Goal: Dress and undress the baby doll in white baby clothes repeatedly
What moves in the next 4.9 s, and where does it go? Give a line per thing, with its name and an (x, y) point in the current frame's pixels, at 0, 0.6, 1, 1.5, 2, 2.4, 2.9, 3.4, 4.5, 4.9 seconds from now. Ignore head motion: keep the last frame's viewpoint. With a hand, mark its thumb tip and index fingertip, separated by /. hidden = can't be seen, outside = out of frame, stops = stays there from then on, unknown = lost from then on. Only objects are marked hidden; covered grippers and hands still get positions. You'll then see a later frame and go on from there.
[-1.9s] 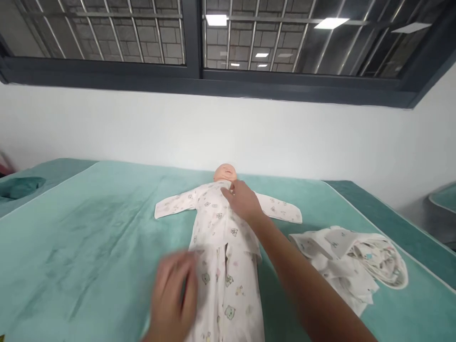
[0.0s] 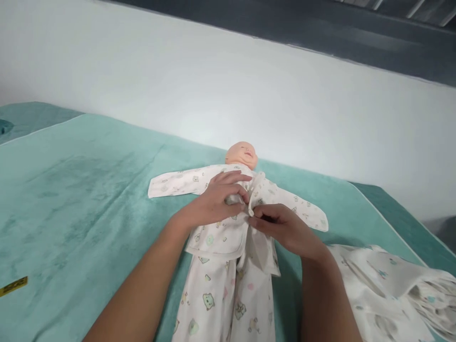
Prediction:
baby doll: (236, 195) (236, 195) (236, 195) (236, 195) (235, 190) (236, 190) (256, 188) (246, 194) (235, 189) (231, 185)
white baby shirt with green animal print: (229, 224) (229, 222) (222, 199) (287, 224) (196, 200) (194, 202) (205, 212) (197, 213) (290, 235) (288, 229)
left hand: (242, 208)/(248, 209) (248, 205)/(246, 209) (211, 164)/(211, 170) unknown
right hand: (249, 220)/(272, 227) (251, 201)/(249, 204) (287, 197)/(283, 202) (318, 231)/(318, 227) (213, 178)/(214, 184) (200, 183)/(199, 180) (228, 171)/(228, 167) (216, 170)/(210, 166) (285, 193)/(285, 188) (300, 199)/(298, 188)

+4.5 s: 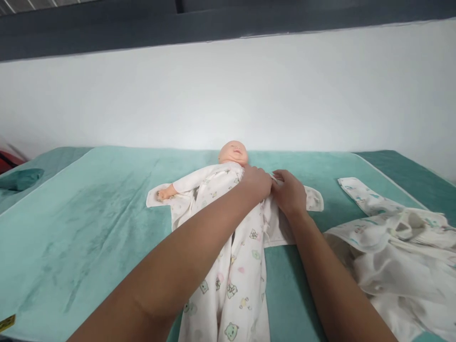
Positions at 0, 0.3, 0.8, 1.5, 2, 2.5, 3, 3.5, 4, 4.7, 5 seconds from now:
white baby pants with green animal print: (229, 271) (229, 271) (229, 271) (223, 261) (222, 271) (223, 289) (221, 293) (217, 278) (223, 280) (227, 292) (227, 305)
left hand: (264, 193)/(264, 185) (248, 175)/(252, 171) (256, 180)/(254, 174) (219, 184)/(213, 180) (206, 187)/(200, 200) (196, 233)/(187, 232) (189, 257)/(189, 238) (193, 263)/(196, 220) (191, 253)/(189, 257) (190, 271)/(193, 266) outside/(208, 288)
right hand: (271, 180)/(272, 175) (286, 183)/(283, 172) (303, 179)/(305, 171) (237, 189)/(241, 185) (241, 192)/(261, 199) (239, 223)/(249, 225) (238, 251)/(247, 245) (232, 253)/(239, 241) (250, 254)/(255, 261) (252, 284)/(249, 269) outside/(246, 296)

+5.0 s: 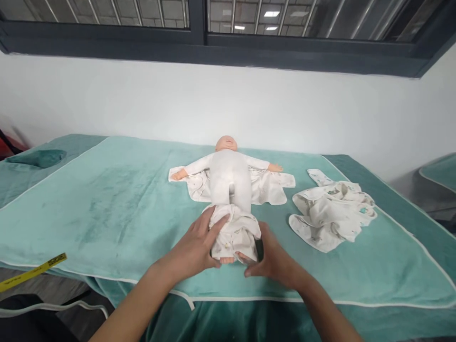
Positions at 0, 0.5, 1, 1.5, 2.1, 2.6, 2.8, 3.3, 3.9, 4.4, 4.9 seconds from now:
baby doll: (229, 171) (229, 171) (229, 171) (229, 171) (229, 171) (229, 171) (229, 171) (228, 176) (232, 168) (167, 153) (160, 158)
white baby shirt with green animal print: (267, 185) (267, 185) (267, 185) (267, 185) (267, 185) (267, 185) (267, 185) (267, 185) (267, 185) (267, 185) (235, 180)
white baby pants with green animal print: (234, 234) (234, 237) (238, 267) (224, 228) (208, 236) (185, 210) (185, 205) (191, 209) stops
left hand: (219, 261)/(226, 215) (228, 262)/(227, 220) (229, 261)/(234, 230) (190, 253)/(230, 204) (174, 190)/(170, 177) (156, 137)/(137, 133) (175, 159)/(153, 135) (184, 197)/(184, 186) (224, 169)/(228, 173) (152, 152)/(161, 163) (157, 179)/(172, 168)
right hand: (243, 270)/(247, 223) (239, 251)/(245, 237) (265, 255)/(252, 247) (263, 230)/(259, 218) (191, 152)/(218, 155) (178, 111)/(211, 135) (179, 99)/(189, 128) (217, 162)/(214, 158) (230, 148)/(237, 148) (172, 137)/(179, 135) (223, 164)/(230, 166)

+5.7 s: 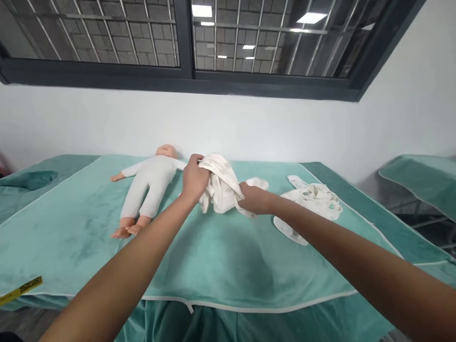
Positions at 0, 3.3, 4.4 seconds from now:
white baby shirt with teal print: (305, 209) (298, 203) (292, 200)
left hand: (209, 167)/(208, 161) (215, 253)/(218, 246) (221, 211)/(225, 211)
right hand: (239, 203)/(238, 192) (302, 193)/(296, 189) (282, 165)/(282, 167)

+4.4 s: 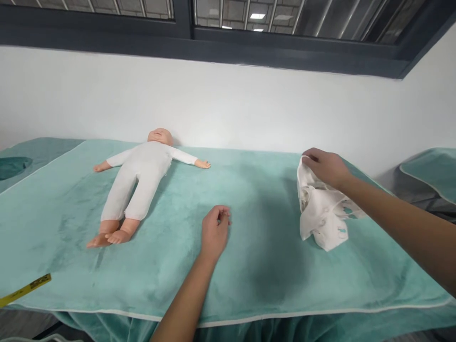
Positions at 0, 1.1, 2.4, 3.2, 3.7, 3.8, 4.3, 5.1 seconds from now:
white baby shirt with teal print: (321, 209) (271, 209) (284, 214) (276, 217) (286, 246) (277, 229) (258, 212) (257, 241)
white baby pants with teal print: (349, 208) (303, 189) (342, 198) (388, 213) stops
left hand: (225, 215)/(230, 214) (219, 210)/(219, 204) (208, 209)/(208, 207) (222, 213)/(218, 198) (251, 198)/(256, 193) (239, 188)/(239, 187) (215, 189)/(229, 171) (191, 195)/(205, 188)
right hand: (303, 159)/(301, 161) (311, 197)/(297, 189) (338, 196)/(338, 192) (281, 196)/(278, 197) (283, 197)/(266, 198) (290, 187)/(276, 183) (305, 171)/(290, 165) (312, 194)/(304, 196)

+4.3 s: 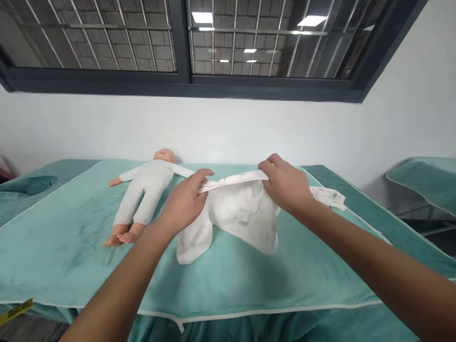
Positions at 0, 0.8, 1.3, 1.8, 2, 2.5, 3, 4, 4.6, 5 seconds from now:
white baby shirt with teal print: (235, 209) (233, 229) (229, 207) (236, 244) (233, 246) (229, 245) (229, 246) (224, 224) (223, 206) (224, 207)
left hand: (202, 191)/(213, 179) (184, 194)/(195, 190) (164, 195)/(172, 186) (172, 207)/(172, 202) (178, 218)/(179, 215) (192, 221)/(197, 213) (207, 225)/(208, 215) (202, 198)/(203, 194) (212, 192)/(209, 178) (215, 192)/(211, 183)
right hand: (269, 177)/(261, 174) (275, 194)/(272, 196) (289, 196)/(281, 190) (284, 208)/(279, 213) (277, 214)/(271, 214) (266, 215)/(257, 207) (245, 221)/(241, 215) (240, 203)/(240, 188) (233, 192)/(234, 183) (232, 192)/(233, 183)

